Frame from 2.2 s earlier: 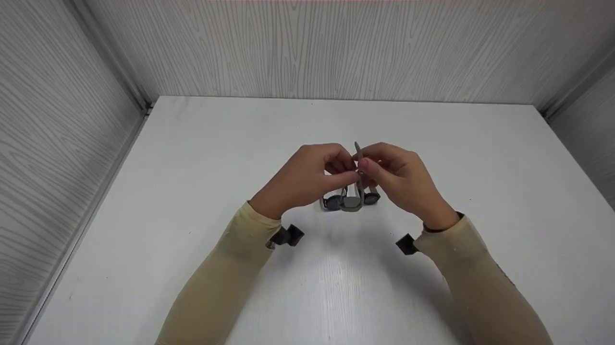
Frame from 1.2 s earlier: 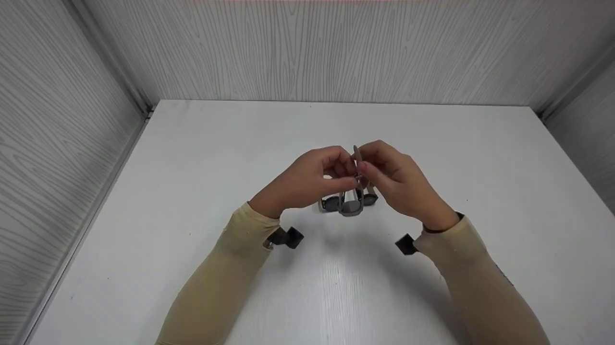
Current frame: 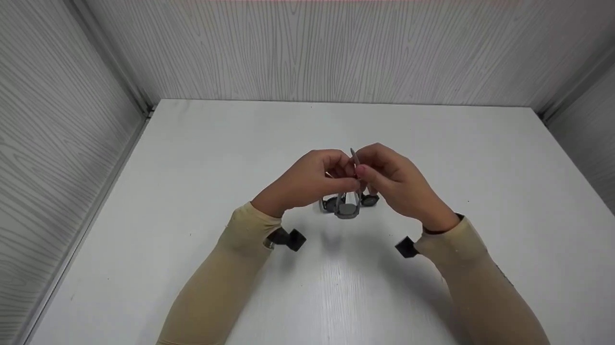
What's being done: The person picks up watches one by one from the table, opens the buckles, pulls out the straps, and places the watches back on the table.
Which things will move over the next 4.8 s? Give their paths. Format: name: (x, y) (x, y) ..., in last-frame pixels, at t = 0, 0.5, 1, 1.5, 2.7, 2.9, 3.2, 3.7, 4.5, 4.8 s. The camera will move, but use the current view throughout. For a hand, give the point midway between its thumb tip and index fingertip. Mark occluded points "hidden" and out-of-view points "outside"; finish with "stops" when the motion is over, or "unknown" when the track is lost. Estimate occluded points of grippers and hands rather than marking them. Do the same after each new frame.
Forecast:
grey strap watch: (348, 201) (349, 201) (349, 201) (350, 201) (349, 201) (349, 201) (354, 199) (351, 185) stops
left hand: (353, 179) (352, 176) (351, 174) (352, 172) (343, 173) (341, 174) (351, 171) (355, 165) (354, 161) (351, 156)

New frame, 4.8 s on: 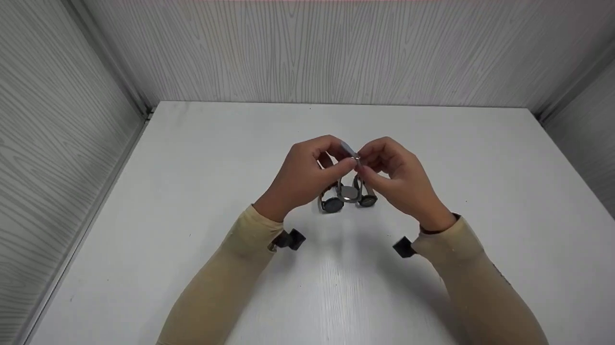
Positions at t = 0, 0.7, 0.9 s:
left hand: (350, 156) (340, 146) (337, 144)

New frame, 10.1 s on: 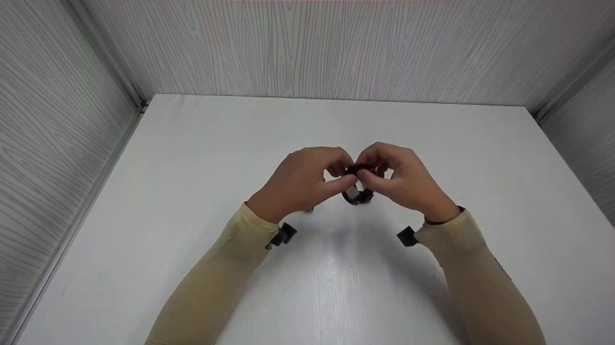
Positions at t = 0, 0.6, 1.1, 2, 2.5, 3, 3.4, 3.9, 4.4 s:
right hand: (354, 166) (351, 166) (352, 165) (352, 165) (353, 165) (349, 165) (354, 151) stops

